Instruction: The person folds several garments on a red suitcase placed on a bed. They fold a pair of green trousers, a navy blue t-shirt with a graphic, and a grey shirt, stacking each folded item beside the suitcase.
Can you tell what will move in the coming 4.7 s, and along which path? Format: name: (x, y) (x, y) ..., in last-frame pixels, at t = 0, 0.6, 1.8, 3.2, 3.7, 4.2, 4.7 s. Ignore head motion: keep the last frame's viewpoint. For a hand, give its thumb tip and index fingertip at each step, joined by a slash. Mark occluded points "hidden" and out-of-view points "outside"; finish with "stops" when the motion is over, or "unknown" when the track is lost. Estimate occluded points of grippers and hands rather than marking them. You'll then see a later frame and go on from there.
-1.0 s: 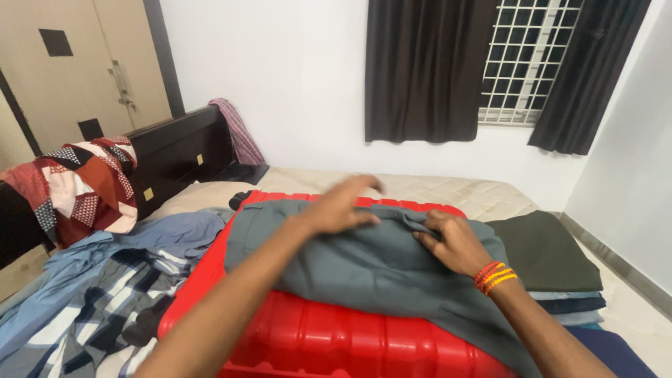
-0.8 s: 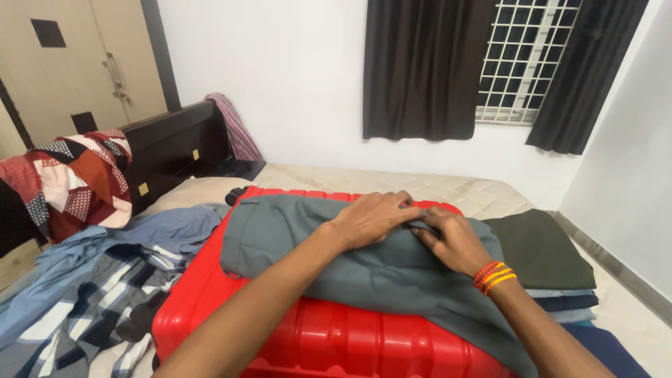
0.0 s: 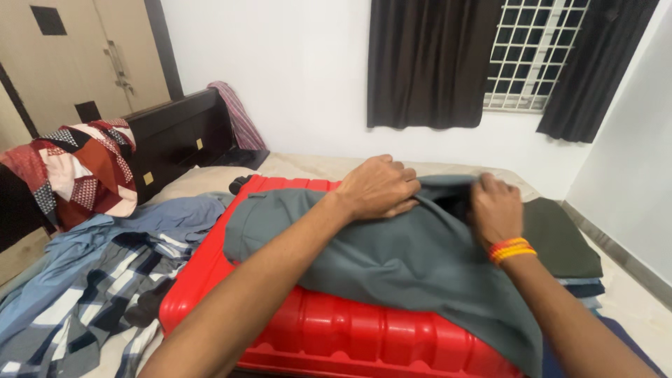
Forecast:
grey-green trousers: (394, 252) (392, 240) (399, 250) (394, 254) (401, 257) (418, 266) (425, 279)
left hand: (416, 209)/(403, 194) (392, 181)/(377, 165) (366, 168)/(357, 160) (368, 163)/(367, 154) (354, 162)/(352, 155) (350, 163)/(347, 158) (329, 192)/(330, 182)
right hand: (469, 204)/(473, 192) (543, 218)/(554, 203) (595, 251)/(603, 240) (433, 229)/(433, 218) (563, 334)/(564, 319) outside unknown

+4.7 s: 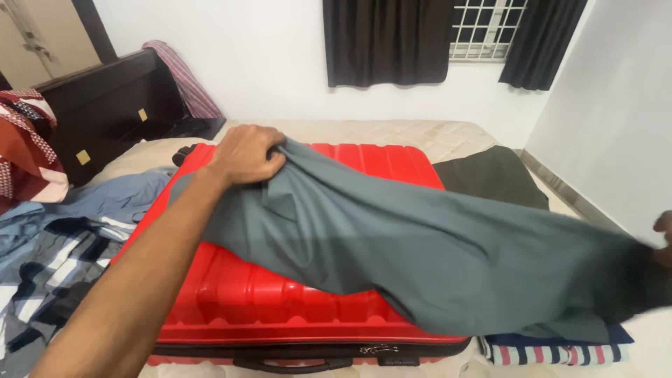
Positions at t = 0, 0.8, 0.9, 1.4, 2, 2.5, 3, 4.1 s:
grey-green trousers: (383, 236) (359, 248) (362, 249) (360, 251) (359, 251) (360, 251) (362, 235) (334, 204)
left hand: (279, 156)/(280, 145) (266, 199)/(267, 184) (267, 198)/(267, 185) (268, 198)/(268, 183) (268, 199)/(269, 184) (269, 194)/(269, 181) (281, 139)/(274, 129) (232, 51)/(226, 45)

